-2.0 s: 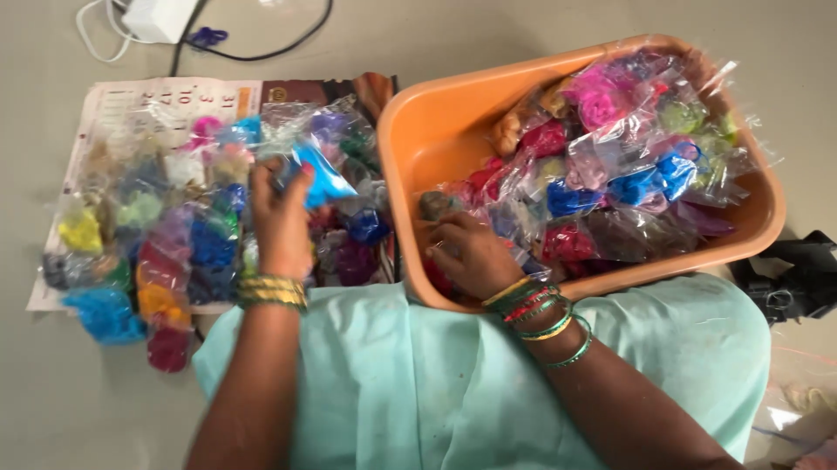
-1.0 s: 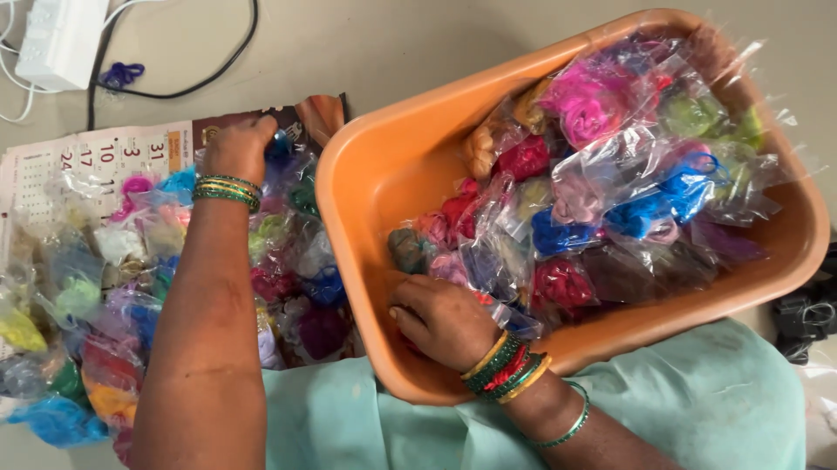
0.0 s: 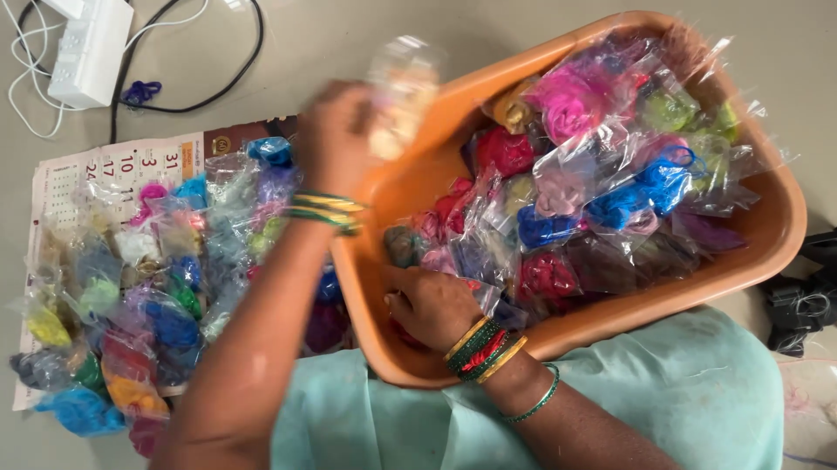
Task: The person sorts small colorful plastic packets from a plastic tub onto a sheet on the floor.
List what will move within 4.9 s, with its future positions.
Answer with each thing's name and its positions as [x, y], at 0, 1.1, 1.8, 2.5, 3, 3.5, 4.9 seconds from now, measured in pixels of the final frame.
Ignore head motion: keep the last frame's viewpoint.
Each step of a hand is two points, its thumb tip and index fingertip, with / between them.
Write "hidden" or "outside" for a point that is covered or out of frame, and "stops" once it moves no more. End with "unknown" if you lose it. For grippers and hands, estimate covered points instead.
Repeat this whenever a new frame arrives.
peach thread packet: [400, 102] [221, 161] stops
crimson pink thread packet: [504, 151] [504, 151] [525, 138] [167, 163] [137, 131] [173, 180] [165, 175]
left hand: [376, 103]/[372, 93] [167, 151]/[176, 134] [504, 150]/[510, 113] [131, 141]/[133, 138] [107, 113]/[96, 123] [152, 193]/[161, 173] [396, 248]/[397, 225]
right hand: [388, 299]/[389, 286] [381, 305]/[392, 299] [394, 313]/[401, 291] [386, 316]/[393, 307] [383, 313]/[385, 298] [385, 318]/[391, 311] [579, 225]/[570, 214]

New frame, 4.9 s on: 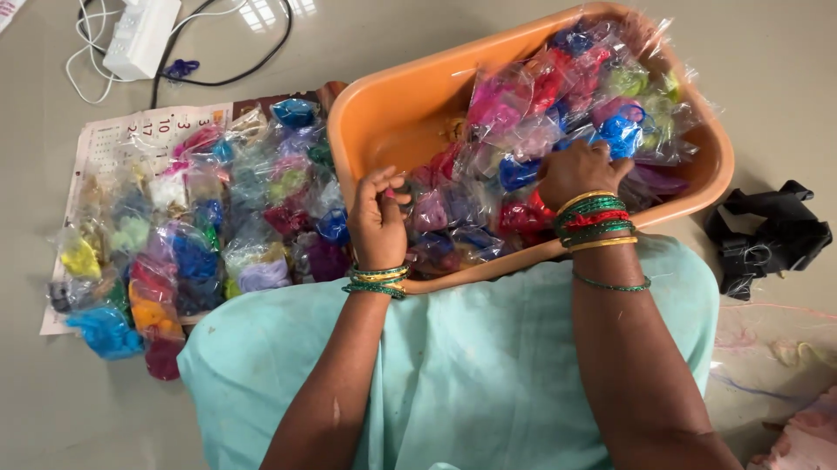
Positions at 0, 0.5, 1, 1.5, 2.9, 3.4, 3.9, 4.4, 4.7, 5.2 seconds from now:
light pink thread packet: [429, 209] [430, 198] [419, 193] [233, 113] [230, 101] stops
hot pink thread packet: [445, 164] [445, 164] [445, 164] [445, 164] [436, 133] [312, 85] [130, 91] [162, 113] [182, 127] [182, 127]
bright red thread packet: [539, 206] [556, 188] stops
left hand: [390, 192]/[392, 171] [388, 199]/[385, 168] [427, 199]/[418, 186] [222, 115]/[215, 113] [435, 179]/[418, 127] [271, 86]/[268, 78] [110, 103]/[107, 91] [209, 107]/[195, 68] [413, 173]/[436, 149] [397, 170]/[395, 166]
right hand: [549, 185]/[542, 178] [459, 197]/[450, 190] [432, 189]/[431, 178] [439, 181]/[435, 173] [432, 182]/[420, 157] [434, 165]/[430, 159] [432, 182]/[427, 174] [417, 210]/[421, 205] [426, 255]/[440, 246] [429, 262]/[447, 250]

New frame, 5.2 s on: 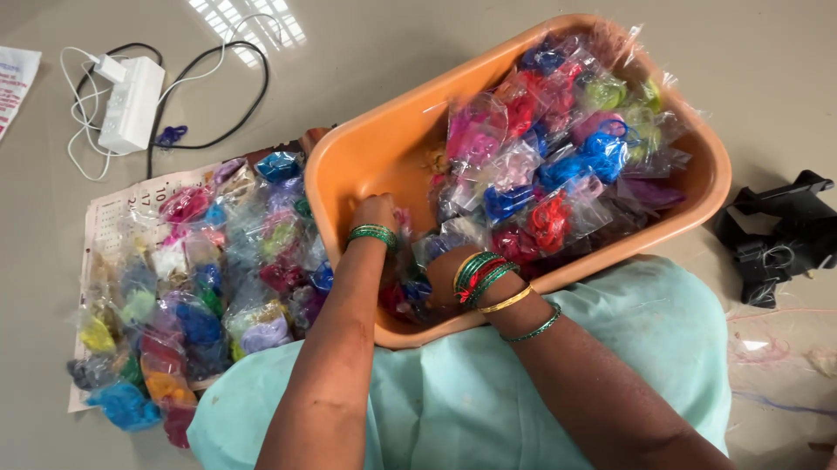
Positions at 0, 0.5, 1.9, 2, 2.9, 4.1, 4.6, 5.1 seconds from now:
dusty rose thread packet: [400, 219] [388, 176] [426, 182] [427, 181] [428, 196] [440, 208] [336, 138] [307, 143]
left hand: [392, 211]/[389, 207] [372, 182]/[361, 157] [414, 193]/[410, 172] [414, 190]/[413, 172] [412, 189]/[403, 187] [445, 213]/[430, 184] [352, 156]/[322, 127] [303, 155]/[294, 131]
right hand: [432, 308]/[449, 291] [431, 202]/[425, 161] [429, 196]/[424, 173] [433, 189]/[429, 173] [439, 210]/[429, 185] [450, 236]/[442, 219] [441, 189]/[448, 144] [448, 178]/[445, 169]

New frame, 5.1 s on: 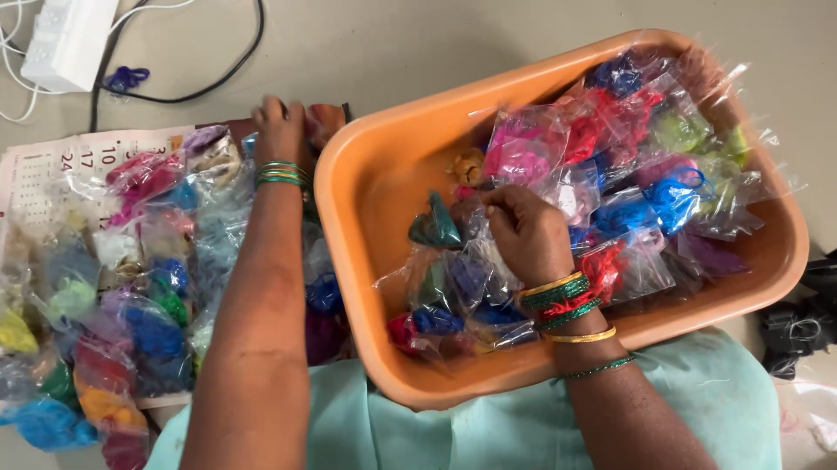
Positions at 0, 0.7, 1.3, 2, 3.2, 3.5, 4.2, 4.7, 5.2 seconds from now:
dusty rose thread packet: [314, 127] [314, 161] stops
pale yellow thread packet: hidden hidden hidden hidden [511, 199] [492, 225] [420, 303] [431, 309] [472, 360]
left hand: [307, 140]/[300, 111] [324, 181]/[293, 130] [432, 325]/[437, 298] [419, 321]/[432, 276] [411, 320]/[427, 317] [455, 325]/[417, 253] [414, 313]/[416, 300] [424, 336]/[410, 299] [488, 361]/[478, 342]
right hand: [492, 212]/[488, 201] [517, 208]/[527, 177] [497, 290]/[456, 255] [483, 269]/[477, 233] [530, 196]/[537, 187] [529, 219]/[541, 203] [471, 327]/[444, 289] [493, 268]/[479, 269] [472, 324]/[459, 322]

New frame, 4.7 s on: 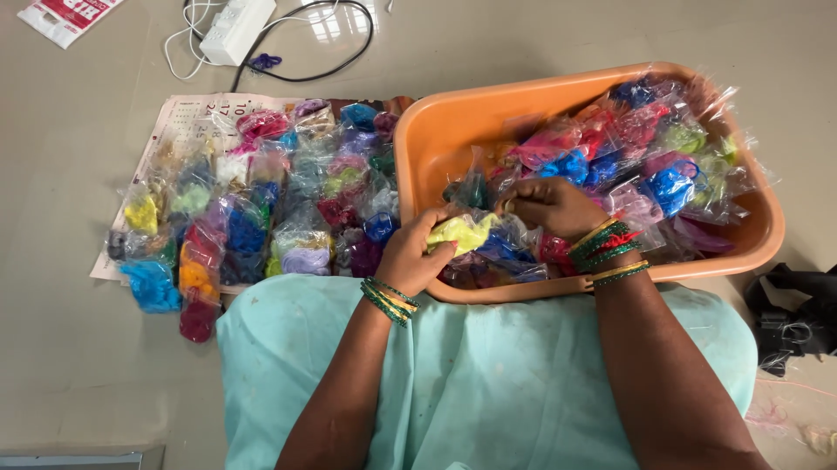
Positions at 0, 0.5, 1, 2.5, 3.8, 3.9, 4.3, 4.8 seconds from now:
pale yellow thread packet: [460, 234] [488, 276] [449, 242] [248, 96] [290, 112] stops
bright red thread packet: [602, 239] [602, 239] [602, 239] [602, 239] [547, 85] [540, 103] [512, 135] [512, 135]
dark red thread packet: [555, 249] [555, 249] [555, 249] [555, 249] [555, 249] [555, 249] [553, 217] [495, 237]
left hand: [453, 241]/[447, 213] [501, 278]/[495, 267] [428, 211]/[446, 216] [228, 90]/[228, 89] [501, 254]/[503, 240] [501, 253]/[501, 238] [507, 252]/[501, 209] [507, 258]/[493, 229]
right hand: [515, 205]/[503, 206] [493, 232]/[483, 230] [519, 200]/[519, 216] [426, 254]/[430, 249] [559, 245]/[567, 216] [556, 270]/[548, 227] [570, 239]/[557, 206] [510, 251]/[498, 231]

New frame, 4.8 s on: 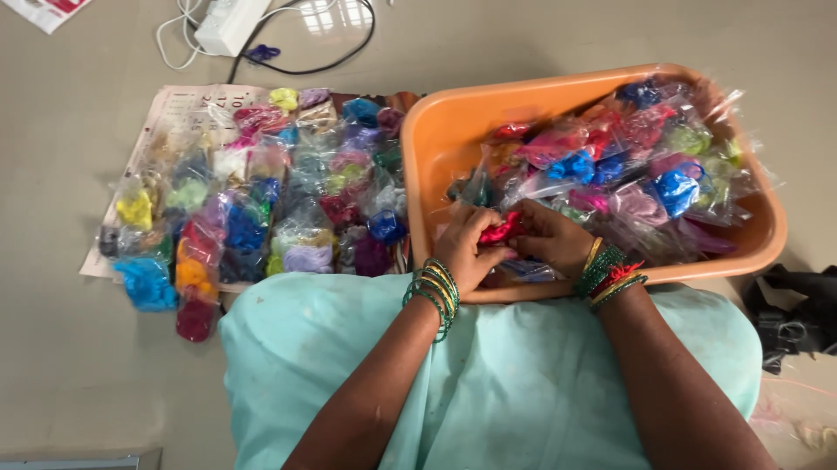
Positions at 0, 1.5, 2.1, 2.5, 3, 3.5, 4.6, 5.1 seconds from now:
dark red thread packet: [498, 230] [400, 102] [399, 90] stops
bright blue thread packet: [677, 188] [677, 188] [676, 180] [700, 148] [431, 165] [349, 70] [359, 84] [359, 84]
left hand: [511, 251]/[498, 223] [383, 104]/[386, 102] [492, 233]/[491, 203] [503, 223]/[495, 192] [415, 168]/[419, 157] [343, 74]/[345, 67] [492, 229]/[493, 214] [486, 221]/[487, 203]
right hand: [513, 245]/[501, 225] [513, 209]/[493, 183] [675, 187]/[733, 168] [696, 161]/[706, 142] [495, 202]/[486, 175] [525, 180]/[520, 171] [655, 165]/[716, 147] [572, 183]/[579, 180]

